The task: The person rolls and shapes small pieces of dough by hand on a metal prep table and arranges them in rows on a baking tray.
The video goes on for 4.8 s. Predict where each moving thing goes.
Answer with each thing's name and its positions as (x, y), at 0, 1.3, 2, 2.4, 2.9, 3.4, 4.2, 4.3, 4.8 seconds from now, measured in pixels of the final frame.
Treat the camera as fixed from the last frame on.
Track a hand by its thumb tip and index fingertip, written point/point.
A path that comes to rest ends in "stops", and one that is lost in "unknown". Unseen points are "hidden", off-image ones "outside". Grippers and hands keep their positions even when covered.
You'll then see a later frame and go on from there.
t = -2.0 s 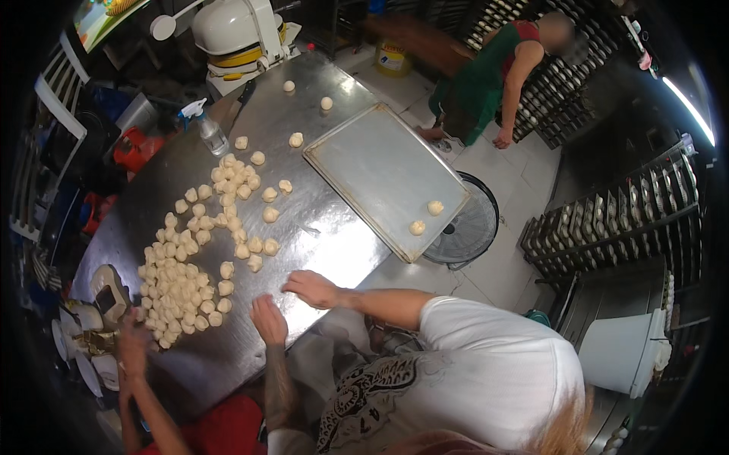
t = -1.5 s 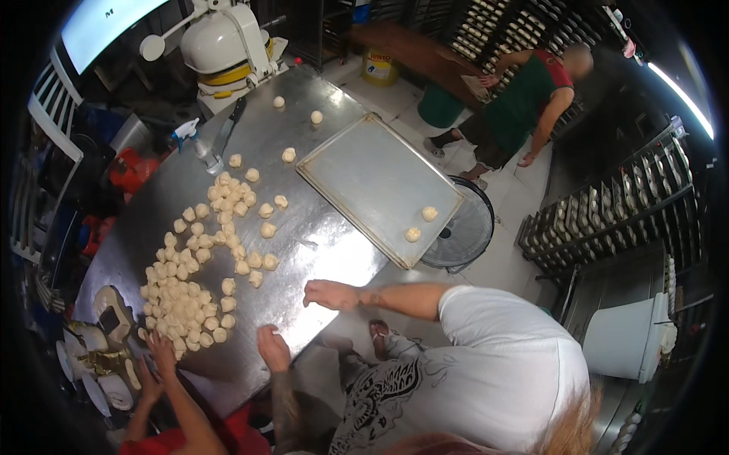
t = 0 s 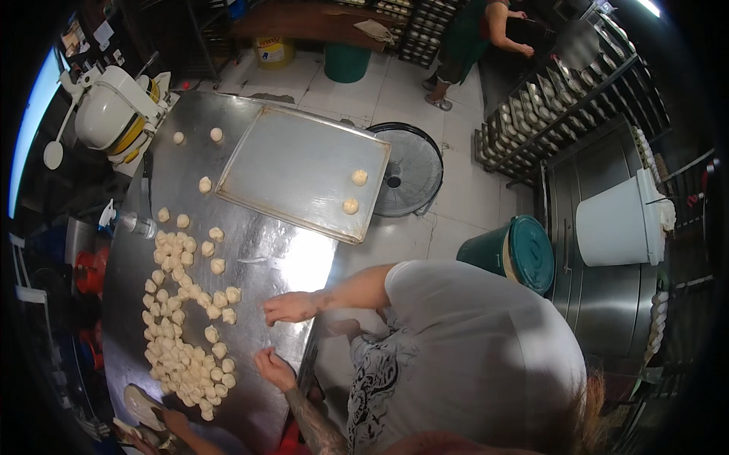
small knife: (255, 260) (255, 260) (273, 273) (266, 306) (299, 298) (295, 284) (253, 331) (258, 335) (264, 345)
left hand: (263, 351)/(262, 346) (254, 325)/(252, 320) (285, 307)/(263, 308) (285, 305)/(268, 305) (287, 301)/(270, 301) (290, 327)/(254, 334) outside (368, 448)/outside (274, 341)/(259, 344)
right hand: (273, 322)/(266, 320) (259, 301)/(251, 304) (292, 268)/(297, 264) (291, 299)/(273, 301) (311, 287)/(295, 291) (311, 272)/(292, 275) (265, 312)/(250, 319) (272, 318)/(258, 326) (280, 334)/(263, 340)

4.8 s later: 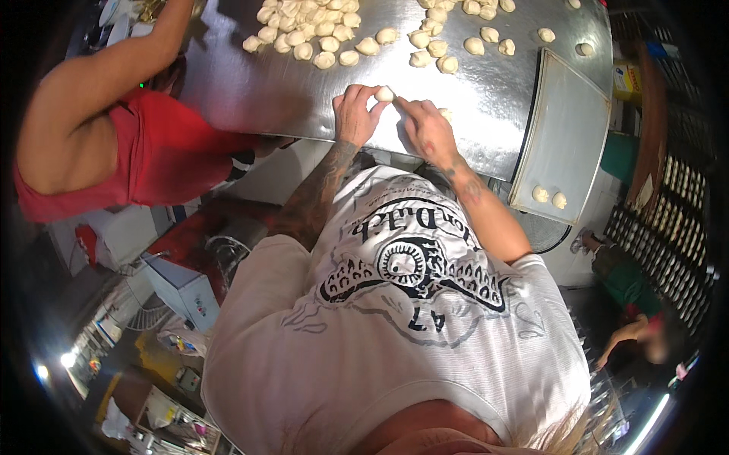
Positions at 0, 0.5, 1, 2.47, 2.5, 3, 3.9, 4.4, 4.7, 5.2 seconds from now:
small knife: (399, 105) (414, 129) (473, 135) (488, 105) stops
dough ball: (444, 115) (444, 115) (444, 115) (444, 115) (444, 115) (578, 211) (574, 210) stops
dough ball: (384, 94) (385, 99) (530, 154) (530, 154) (530, 154) (526, 153) (537, 161) (544, 167) stops
left hand: (387, 108)/(380, 91) (388, 109)/(381, 93) (395, 124)/(378, 86) (518, 191)/(524, 175) (516, 190)/(523, 174) (522, 162)/(525, 146) outside outside (394, 95)/(393, 82) (401, 96)/(404, 90)
right hand: (410, 121)/(398, 100) (424, 146)/(416, 126) (479, 150)/(480, 128) (541, 196)/(556, 188) (540, 196)/(555, 188) (560, 200)/(570, 195) outside (445, 112)/(451, 106) (438, 118)/(440, 101) (428, 102)/(426, 92)

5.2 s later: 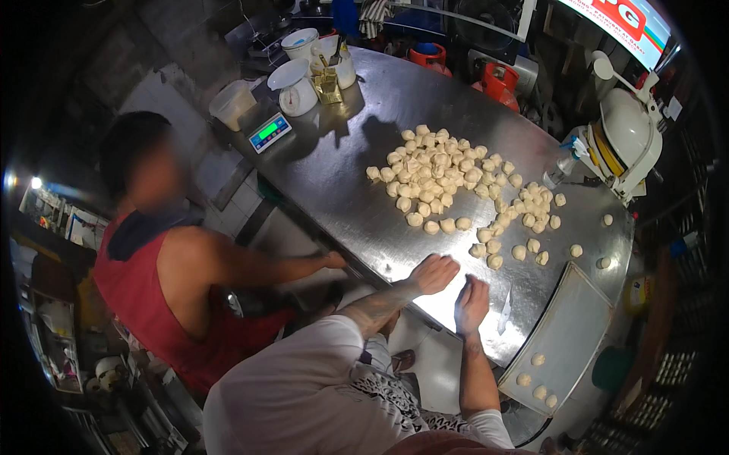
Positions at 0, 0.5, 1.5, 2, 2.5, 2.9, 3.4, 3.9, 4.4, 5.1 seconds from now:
small knife: (505, 312) (505, 312) (505, 312) (505, 312) (505, 312) (505, 312) (505, 312) (505, 312) (505, 312) (476, 332)
left hand: (450, 274)/(454, 270) (431, 285)/(438, 282) (445, 261)/(452, 257) (421, 274)/(428, 272) (434, 262)/(439, 261) (438, 258)/(445, 256) (443, 277)/(450, 276) (438, 267)/(445, 268) (462, 293)/(471, 280) (470, 305)/(476, 289)
right hand: (469, 285)/(471, 277) (469, 310)/(465, 304) (458, 279)/(461, 269) (465, 302)/(464, 295) (463, 286)/(463, 281) (466, 282)/(467, 273) (467, 290)/(471, 280) (475, 298)/(476, 289) (494, 316)/(501, 318) (474, 345)/(476, 329)

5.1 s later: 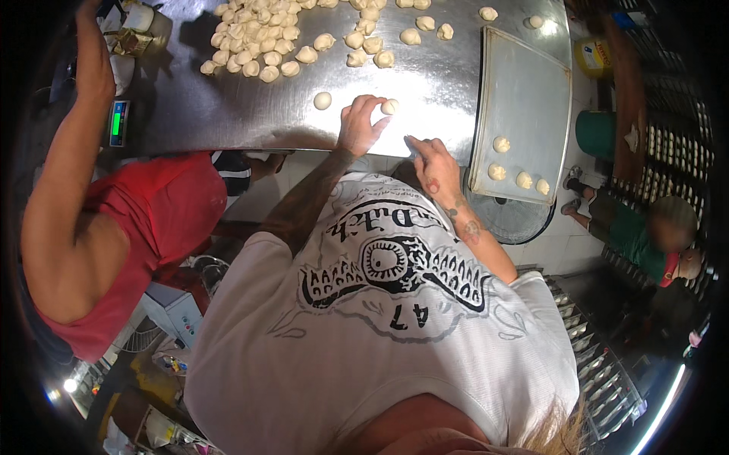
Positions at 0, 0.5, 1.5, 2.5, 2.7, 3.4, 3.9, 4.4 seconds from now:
small knife: (409, 143) (395, 104) (332, 102) (417, 80) (434, 77) stops
dough ball: (390, 107) (392, 112) (394, 113) (391, 114) (481, 144) (550, 167) stops
dough ball: (322, 100) (322, 100) (331, 103) (352, 109) (437, 131) (528, 158) stops
left hand: (390, 116)/(384, 97) (394, 124)/(389, 108) (338, 116)/(330, 98) (355, 118)/(348, 99) (434, 141)/(432, 115) (471, 132)/(484, 142) (329, 17)/(326, 4) (317, 105)/(306, 96)
right hand: (418, 157)/(409, 138) (405, 129)/(398, 110) (351, 121)/(341, 103) (386, 126)/(383, 108) (471, 148)/(480, 132) (465, 172)/(470, 142) outside (370, 83)/(383, 72)

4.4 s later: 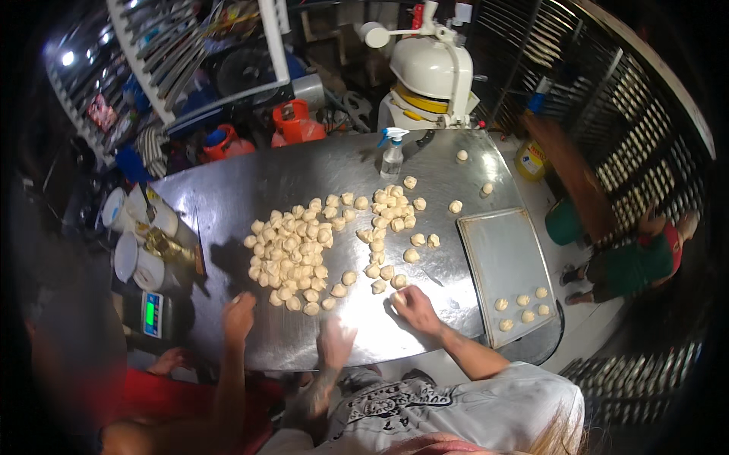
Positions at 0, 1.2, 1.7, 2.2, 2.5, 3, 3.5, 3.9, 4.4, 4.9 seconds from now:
dough ball: (399, 298) hidden hidden hidden hidden hidden hidden hidden hidden (411, 308)
left hand: (353, 328)/(341, 321) (358, 339)/(360, 333) (355, 321)/(360, 315) (359, 309)/(367, 305) (358, 308)/(364, 303) (365, 318)/(371, 312) (354, 336)/(359, 331) (362, 327)/(367, 322) (376, 310)/(379, 303) (407, 316)/(403, 302)
right hand: (393, 303)/(399, 290) (407, 331)/(396, 329) (411, 318)/(401, 316) (394, 311)/(385, 308) (405, 304)/(397, 303) (402, 315)/(395, 309) (416, 327)/(411, 323) (418, 315)/(412, 311) (403, 294)/(406, 285) (439, 297)/(443, 292)

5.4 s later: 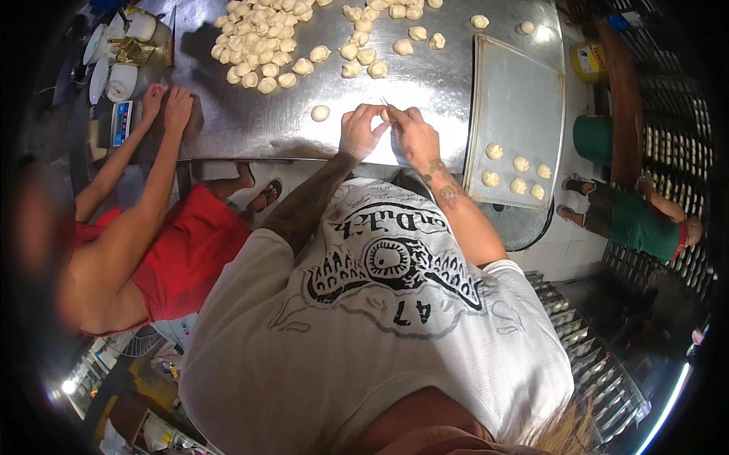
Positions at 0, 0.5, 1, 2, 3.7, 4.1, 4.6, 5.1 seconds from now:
small knife: (388, 106) (406, 140) (401, 151) hidden hidden hidden (428, 94) (428, 94)
dough ball: (386, 115) (390, 119) (524, 143) stops
dough ball: (320, 113) (320, 113) (320, 113) (323, 119) (496, 127) stops
dough ball: (319, 52) (319, 52) (319, 52) (319, 52) (319, 52) (321, 68) hidden hidden
left hand: (388, 127)/(385, 109) (391, 129)/(385, 114) (375, 147)/(363, 109) (336, 130)/(328, 115) (354, 92)/(382, 97) (317, 78)/(310, 64) (346, 111)/(347, 105) (334, 127)/(339, 121)
right hand: (397, 127)/(392, 109) (415, 155)/(408, 137) (420, 169)/(413, 148) (338, 131)/(328, 113) (376, 120)/(377, 99) (337, 66)/(347, 54) (359, 126)/(350, 116) (389, 142)/(378, 135)

